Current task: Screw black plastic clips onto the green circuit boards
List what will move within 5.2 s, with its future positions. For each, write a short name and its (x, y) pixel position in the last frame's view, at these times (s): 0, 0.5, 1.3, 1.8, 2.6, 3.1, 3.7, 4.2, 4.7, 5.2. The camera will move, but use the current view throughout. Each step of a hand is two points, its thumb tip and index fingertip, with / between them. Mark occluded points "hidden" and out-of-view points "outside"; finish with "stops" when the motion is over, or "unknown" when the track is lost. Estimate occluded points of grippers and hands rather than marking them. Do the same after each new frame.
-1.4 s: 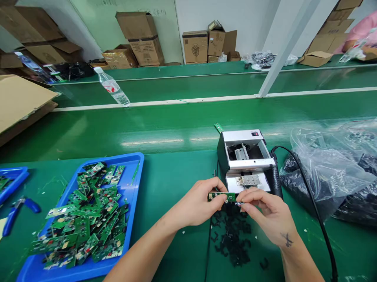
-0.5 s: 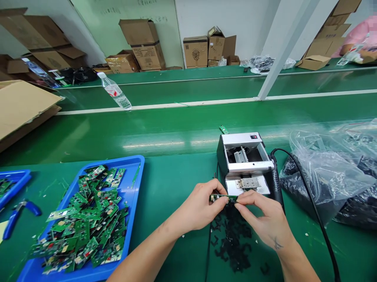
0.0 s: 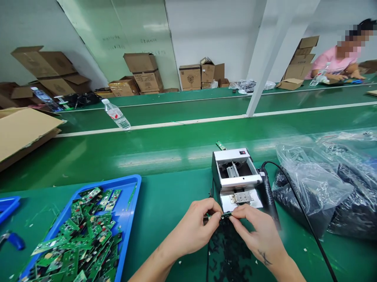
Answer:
green circuit board: (220, 215) (222, 206) (223, 205) (226, 204) stops
black electric screwdriver: (268, 197) (268, 197) (302, 197) (358, 227) (302, 212) (267, 177) (265, 174) (262, 175) (259, 174) (260, 177)
right hand: (234, 218)/(233, 221) (232, 208)/(229, 213) (287, 189)/(283, 182) unknown

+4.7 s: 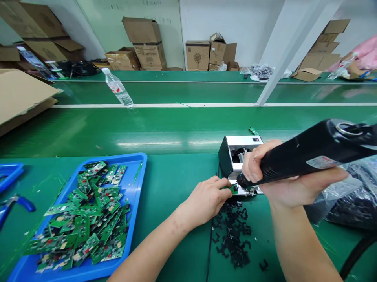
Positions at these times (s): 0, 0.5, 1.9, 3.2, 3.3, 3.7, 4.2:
green circuit board: (233, 189) (232, 189) (233, 189) (234, 190) (234, 190) (234, 190) (213, 181)
black electric screwdriver: (306, 154) (308, 157) (338, 192) (314, 181) (313, 181) (318, 177) (273, 180)
left hand: (226, 196)/(228, 200) (227, 195)/(227, 200) (227, 196)/(227, 201) (227, 196)/(228, 201) (227, 197)/(228, 201) (229, 196)/(231, 200) (226, 184)/(215, 186)
right hand: (371, 177)/(256, 162) (358, 186)/(253, 166) outside/(282, 184) outside/(268, 183) outside/(266, 184) outside/(303, 156) (267, 170)/(271, 171)

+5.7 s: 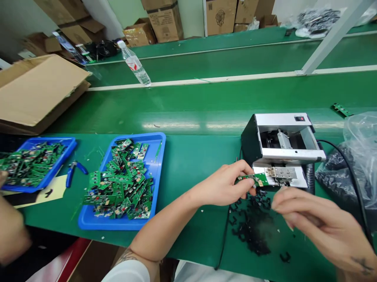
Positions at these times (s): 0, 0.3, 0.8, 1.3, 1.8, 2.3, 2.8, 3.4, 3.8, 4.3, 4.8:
green circuit board: (254, 180) (265, 181) (254, 181) (253, 181) (254, 180) (252, 177) (250, 177) (251, 177) stops
black electric screwdriver: (310, 176) (310, 176) (310, 176) (310, 176) (310, 176) (310, 176) (300, 188) outside hidden hidden hidden
small black plastic clip: hidden (278, 189) (270, 185) (265, 186) (261, 183) hidden hidden hidden hidden hidden hidden
left hand: (257, 184)/(255, 183) (269, 185)/(262, 183) (254, 182)/(257, 183) (252, 181)/(252, 182) (255, 179)/(258, 185) (246, 183)/(251, 188) (241, 183)/(247, 188) (236, 181)/(246, 187) (237, 181)/(246, 187) (239, 181)/(246, 186) (241, 182)/(245, 187)
right hand: (283, 214)/(275, 215) (278, 194)/(286, 196) (274, 187)/(273, 182) (272, 187)/(270, 186) (269, 185)/(267, 184) (263, 185)/(258, 182) (301, 170)/(309, 167) outside unknown

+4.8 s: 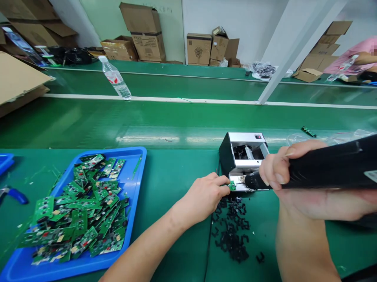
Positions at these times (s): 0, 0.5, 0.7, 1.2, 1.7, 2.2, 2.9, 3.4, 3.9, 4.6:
green circuit board: (232, 186) (232, 186) (232, 186) (231, 186) (231, 186) (232, 185) (232, 185) (231, 185) (205, 165) (198, 128)
black electric screwdriver: (323, 170) (310, 158) (309, 158) (320, 165) (332, 172) (325, 186) (320, 176) (324, 175) (271, 177) (261, 178)
left hand: (222, 192)/(226, 197) (221, 192)/(226, 196) (221, 192)/(226, 197) (223, 191)/(226, 196) (221, 192)/(225, 196) (222, 193)/(224, 197) (222, 192)/(225, 197) (223, 191)/(226, 196) (208, 161)/(206, 165) (193, 157)/(198, 149)

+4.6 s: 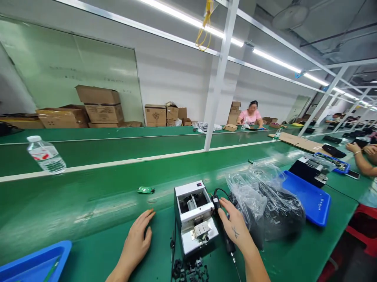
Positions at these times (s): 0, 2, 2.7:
clear plastic bag of black clips: (282, 210) hidden (286, 204)
left hand: (149, 226)/(156, 213) (148, 228)/(153, 219) (147, 228)/(151, 220)

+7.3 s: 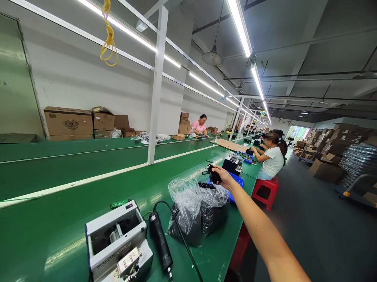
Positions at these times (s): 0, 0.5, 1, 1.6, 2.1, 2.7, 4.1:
handful of black plastic clips: hidden (145, 228) outside outside outside stops

